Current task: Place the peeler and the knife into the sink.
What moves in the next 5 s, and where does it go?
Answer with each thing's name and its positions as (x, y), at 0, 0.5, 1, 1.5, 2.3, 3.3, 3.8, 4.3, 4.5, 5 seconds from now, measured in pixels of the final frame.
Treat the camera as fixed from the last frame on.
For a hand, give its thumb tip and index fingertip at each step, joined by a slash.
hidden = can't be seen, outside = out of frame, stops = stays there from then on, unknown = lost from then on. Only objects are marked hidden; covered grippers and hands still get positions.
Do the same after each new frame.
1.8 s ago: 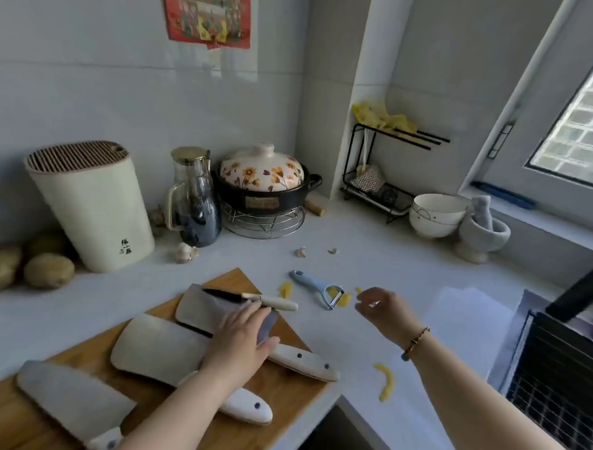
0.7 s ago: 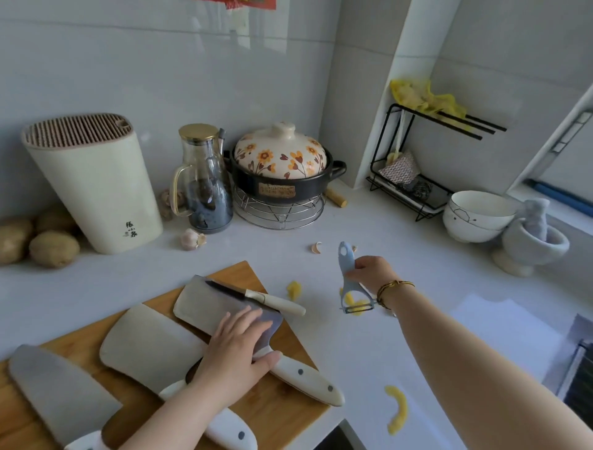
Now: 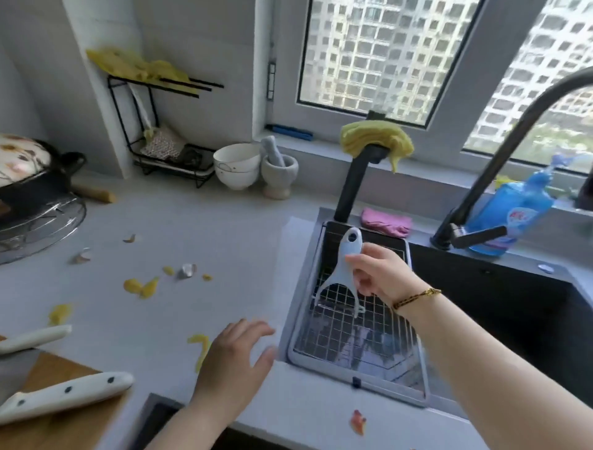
light blue peeler: (344, 272) (526, 323) (440, 316) (428, 317) hidden hidden hidden hidden hidden (431, 321)
small white-handled paring knife: (23, 341) (23, 341) (23, 341) (23, 341) (23, 341) outside (24, 336) (183, 281) (323, 270) (505, 322)
left hand: (275, 345)/(280, 342) (450, 338)/(434, 300) (435, 358)/(424, 323) (425, 355)/(419, 309) (330, 378)/(328, 363) outside outside (173, 420)/(171, 398) (312, 365)/(308, 338) (454, 333)/(442, 299)
right hand: (341, 259)/(342, 263) (522, 317)/(524, 319) (441, 316)/(433, 320) (429, 323)/(432, 327) (399, 297)/(398, 300) (13, 350)/(11, 335) (42, 341)/(44, 325) (210, 302)/(196, 286) (342, 296)/(336, 281) (522, 342)/(509, 333)

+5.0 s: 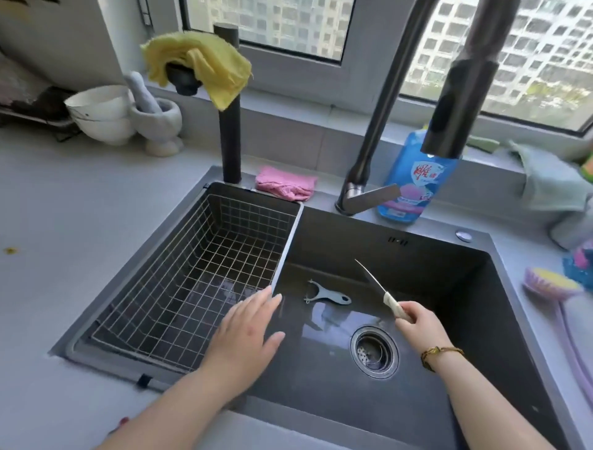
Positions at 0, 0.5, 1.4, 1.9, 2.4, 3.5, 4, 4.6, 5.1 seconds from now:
small white-handled paring knife: (386, 296) (380, 307) (382, 301) (378, 308) stops
rectangular white-handled cleaver: outside outside outside outside outside outside outside (289, 271) (374, 307)
left hand: (285, 314)/(283, 273) (299, 298)/(282, 295) (294, 314)/(283, 290) (238, 318)/(245, 313) outside outside outside (183, 384)/(201, 367) (282, 348)/(282, 310)
right hand: (396, 320)/(386, 310) (394, 322)/(390, 314) (401, 317)/(397, 307) (359, 295)/(356, 283) (37, 309)/(27, 299) outside outside (337, 341)/(331, 314) (407, 361)/(404, 334)

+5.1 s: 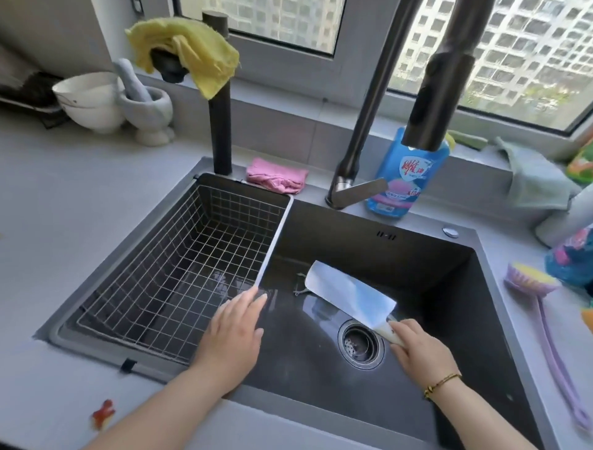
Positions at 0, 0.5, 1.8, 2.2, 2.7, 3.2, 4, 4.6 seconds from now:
rectangular white-handled cleaver: (357, 298) (305, 308) (304, 302) stops
curved white-handled cleaver: outside outside outside outside outside outside outside (211, 257)
left hand: (263, 336)/(264, 299) (257, 329)/(260, 302) (183, 327)/(196, 312) outside outside outside outside (108, 378)/(132, 353)
right hand: (387, 349)/(385, 324) (335, 325)/(330, 313) (305, 286)/(303, 272) (57, 320)/(41, 301) outside outside outside (251, 340)/(256, 316)

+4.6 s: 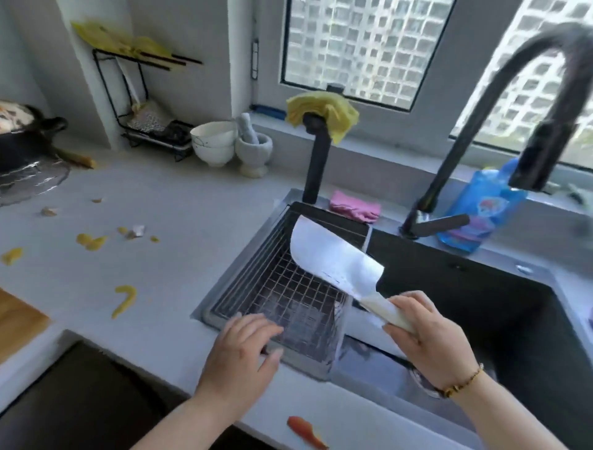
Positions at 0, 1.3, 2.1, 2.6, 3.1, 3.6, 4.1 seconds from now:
curved white-handled cleaver: (342, 265) (360, 339) (364, 349) (370, 345) stops
left hand: (278, 347)/(283, 333) (348, 347)/(345, 320) (352, 346)/(348, 320) (292, 338)/(301, 325) outside outside outside
right hand: (379, 335)/(381, 316) (390, 365)/(392, 351) (396, 366)/(393, 352) (377, 315)/(373, 309) (60, 333)/(45, 334) outside outside

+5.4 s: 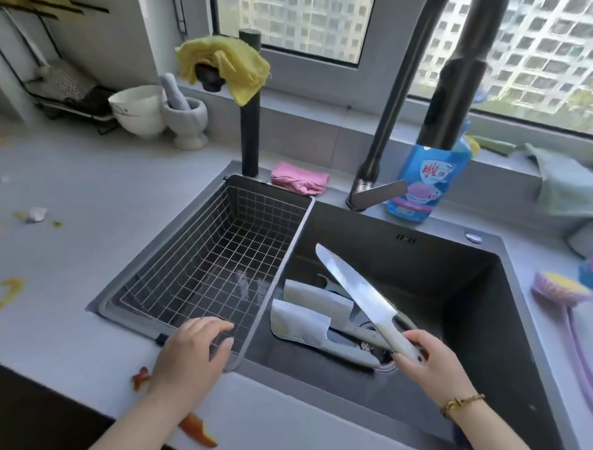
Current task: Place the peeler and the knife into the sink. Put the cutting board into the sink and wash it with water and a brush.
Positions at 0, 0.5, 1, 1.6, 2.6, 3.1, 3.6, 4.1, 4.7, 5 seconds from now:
pointed white-handled chef's knife: (366, 297) (313, 335) (303, 357) (304, 364) stops
left hand: (228, 339)/(230, 338) (234, 332)/(231, 335) (233, 330)/(231, 333) (233, 331)/(233, 336) outside outside outside outside unknown
right hand: (390, 356)/(392, 347) (345, 357)/(343, 347) (341, 387)/(336, 365) (339, 371)/(347, 371) outside outside outside outside outside outside

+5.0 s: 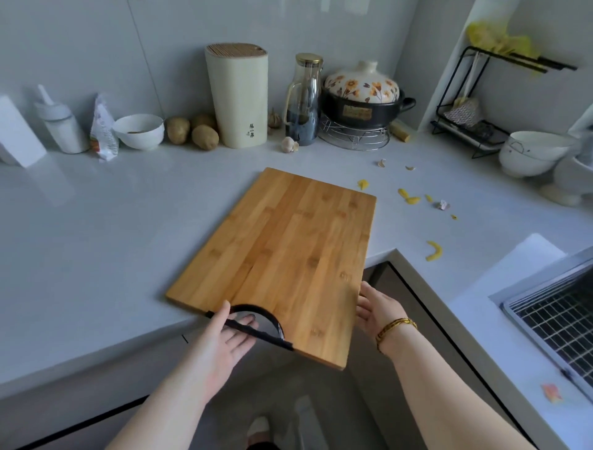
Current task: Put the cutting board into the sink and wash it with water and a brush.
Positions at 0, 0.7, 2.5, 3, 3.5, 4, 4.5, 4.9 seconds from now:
bamboo cutting board with black handle: (287, 255) (319, 258) outside outside outside outside outside outside
left hand: (232, 305)/(251, 313) (284, 344)/(304, 352) outside outside outside outside outside outside
right hand: (357, 282)/(351, 289) (325, 326)/(325, 323) unknown

